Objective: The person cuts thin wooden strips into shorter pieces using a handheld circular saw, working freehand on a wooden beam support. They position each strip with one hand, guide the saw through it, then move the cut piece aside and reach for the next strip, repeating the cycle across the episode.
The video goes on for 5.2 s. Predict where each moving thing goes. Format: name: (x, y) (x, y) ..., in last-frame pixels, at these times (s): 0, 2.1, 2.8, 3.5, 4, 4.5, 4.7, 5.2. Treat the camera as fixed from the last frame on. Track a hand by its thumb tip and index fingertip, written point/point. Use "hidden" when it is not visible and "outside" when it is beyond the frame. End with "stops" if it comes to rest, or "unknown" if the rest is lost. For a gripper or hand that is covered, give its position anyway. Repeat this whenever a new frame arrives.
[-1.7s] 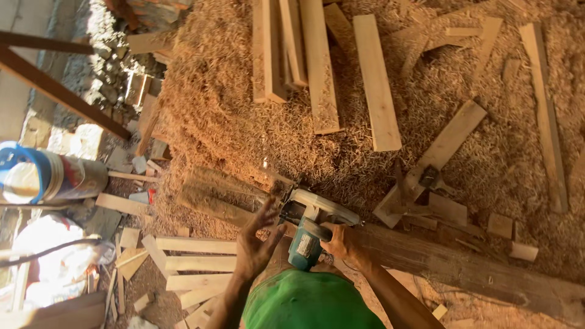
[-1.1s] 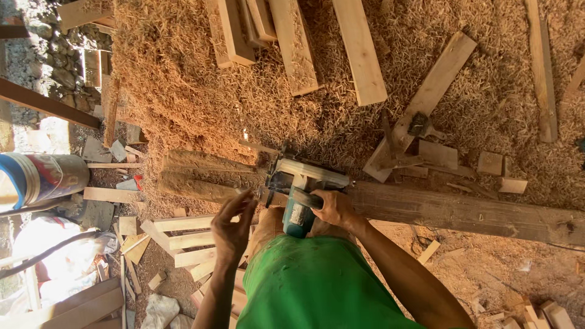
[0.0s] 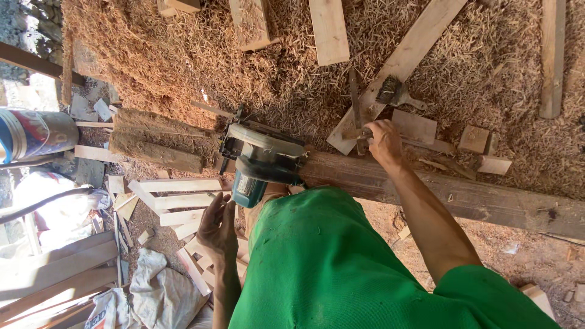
teal and silver circular saw: (261, 161) (261, 161) (261, 161) (261, 161) (261, 161) (261, 161) (261, 161) (251, 147)
wooden-handled paintbrush: (399, 95) (289, 120) (218, 117) (214, 114) (225, 117) (221, 115) (224, 115) (255, 90)
try square with dark blade: (357, 126) (400, 89) stops
white cigarette: hidden (149, 254) (214, 133) (211, 122) (150, 220) hidden hidden hidden
left hand: (231, 207)/(220, 196) outside/(161, 248) (226, 132)/(194, 118) (228, 130)/(199, 118) outside/(173, 240) outside (248, 162)/(229, 163) (250, 145)/(254, 147)
right hand: (370, 138)/(365, 124) (292, 125)/(289, 114) (236, 126)/(227, 116) (239, 129)/(225, 118) (249, 131)/(237, 121) (247, 134)/(234, 125) (246, 132)/(236, 124) (263, 94)/(256, 87)

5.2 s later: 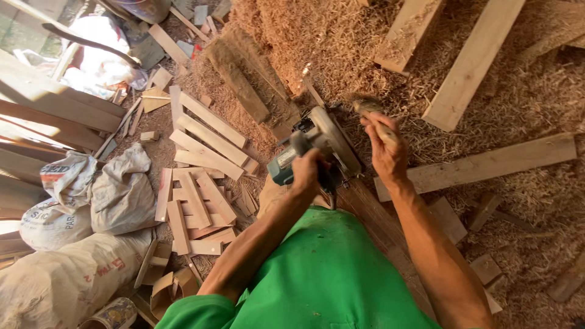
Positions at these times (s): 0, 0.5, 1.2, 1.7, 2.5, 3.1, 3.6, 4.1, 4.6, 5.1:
teal and silver circular saw: (313, 151) (310, 160) (314, 155) (312, 155) (290, 142) (296, 146) (298, 155) (293, 152) (287, 146) (285, 141)
wooden-handled paintbrush: (376, 119) (364, 141) (335, 126) (337, 127) (367, 151) (384, 131) (377, 138) (378, 144) (369, 165) (366, 128)
left hand: (321, 151)/(321, 155) (277, 173)/(278, 179) (284, 164)/(288, 172) (283, 165)/(287, 173) (260, 161)/(262, 166) (261, 160)/(263, 167) (262, 167)/(264, 175) (259, 166)/(260, 175) (256, 162)/(257, 169) (253, 155)/(253, 161)
right hand: (375, 125)/(373, 116) (368, 140)/(365, 137) (327, 120)/(334, 126) (336, 122)/(338, 124) (390, 158)/(389, 154) (399, 126)/(397, 129) (386, 129)/(387, 132) (387, 140)/(389, 141) (384, 159)/(383, 156) (371, 132)/(373, 125)

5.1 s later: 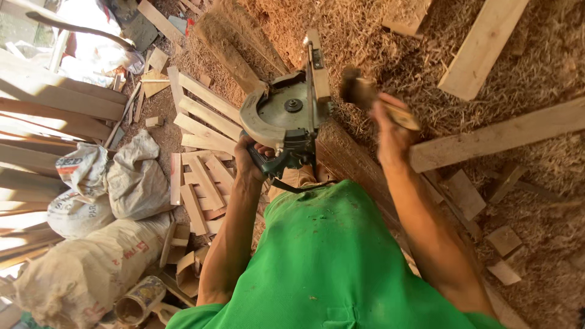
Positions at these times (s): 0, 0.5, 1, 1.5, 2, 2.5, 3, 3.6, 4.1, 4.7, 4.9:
teal and silver circular saw: (285, 117) (270, 122) (267, 126) (267, 131) (276, 135) (308, 154) (310, 130) (360, 126) (351, 131) (358, 129) (345, 131)
wooden-handled paintbrush: (373, 98) (340, 131) (329, 57) (319, 118) (323, 55) (396, 116) (432, 127) stops
thick wooden plank: (407, 15) (407, 15) (407, 15) (407, 15) (407, 15) (407, 15) (407, 15) (407, 15) (407, 15) outside outside
left hand: (253, 134)/(253, 142) (243, 136)/(241, 145) (242, 140)/(255, 138) (243, 144)/(255, 137) (246, 144)/(261, 138) (268, 158)/(270, 166) (272, 139)/(277, 146) (365, 127)/(370, 132) (335, 118)/(334, 122) (424, 44)/outside (418, 9)/outside
right hand: (379, 102)/(381, 94) (351, 129)/(347, 125) (346, 55)/(343, 58) (346, 98)/(344, 99) (344, 44)/(339, 47) (430, 121)/(420, 120) (453, 151)/(466, 138) (360, 156)/(361, 131) (343, 151)/(348, 141) (336, 149)/(341, 139) (336, 151)/(341, 141)

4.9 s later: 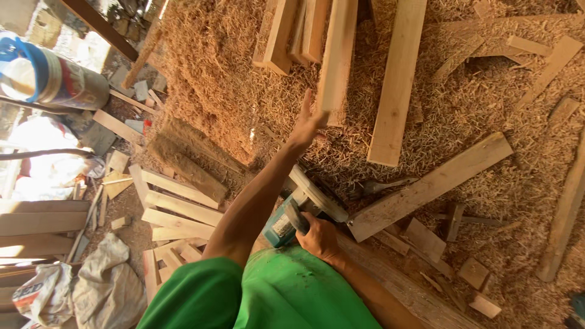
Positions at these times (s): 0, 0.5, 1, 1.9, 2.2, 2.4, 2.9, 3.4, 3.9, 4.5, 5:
teal and silver circular saw: (302, 207) (301, 195) (306, 191) (312, 204) (308, 212) (310, 216) (306, 207) (309, 222) (258, 284) (251, 283) (249, 288)
thick wooden plank: (338, 48) (154, 195) (168, 258) (211, 228) (225, 234) (223, 230) stops
left hand: (328, 110)/(310, 96) (172, 261)/(204, 234) (173, 284)/(204, 265) (207, 217)/(233, 218) (215, 217)/(238, 221) (205, 210)/(233, 216) (205, 211)/(232, 217) (218, 232)/(220, 223) (225, 260)/(225, 242) (216, 254)/(210, 256) (208, 254)/(210, 257)
right hand: (298, 227)/(300, 216) (302, 213)/(308, 201) (310, 208)/(314, 201) (313, 220)/(321, 215) (302, 219)/(309, 215) (299, 219)/(308, 215) (301, 224)/(309, 216) (299, 243)/(308, 236) outside/(248, 310) outside/(238, 309) outside/(228, 318)

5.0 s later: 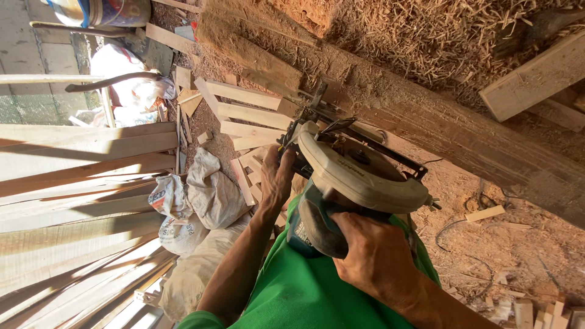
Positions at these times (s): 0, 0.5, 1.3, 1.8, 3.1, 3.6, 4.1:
teal and silver circular saw: (347, 183) (338, 184) (320, 180) (316, 178) (296, 167) (293, 168) (290, 164)
left hand: (290, 148)/(293, 153) (277, 152)/(282, 155) (263, 151)/(266, 160) (258, 150)/(261, 157) (241, 144)/(247, 142) (239, 144)/(245, 143) (236, 143)/(242, 142)
right hand: (333, 249)/(331, 217) (328, 251)/(320, 219) (308, 253)/(300, 221) (301, 253)/(294, 218) (280, 234)/(276, 211) (276, 232)/(269, 206) (271, 229)/(266, 204)

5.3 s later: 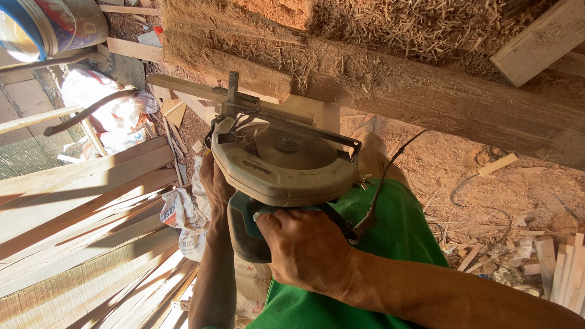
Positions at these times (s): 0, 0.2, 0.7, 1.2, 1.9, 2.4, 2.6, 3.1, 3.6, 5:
teal and silver circular saw: (282, 167) (263, 161) (212, 202) (362, 169) (340, 159) (316, 167) (302, 168) (292, 173) (286, 171) (305, 162)
left hand: (220, 154)/(226, 149) (197, 150)/(205, 146) (137, 209)/(147, 201) (283, 146)/(287, 140) (273, 142)/(278, 143) (262, 160)/(255, 154) (260, 165)/(248, 155) (247, 166)/(240, 153) (228, 159)/(230, 151) (212, 165)/(222, 148)
right hand: (278, 246)/(269, 229) (258, 240)/(254, 223) (247, 291)/(231, 269) (360, 256)/(354, 223) (333, 240)/(332, 211) (319, 244)/(317, 232) (307, 240)/(306, 231) (291, 257)/(294, 232) (283, 251)/(285, 227) (334, 264)/(318, 222)

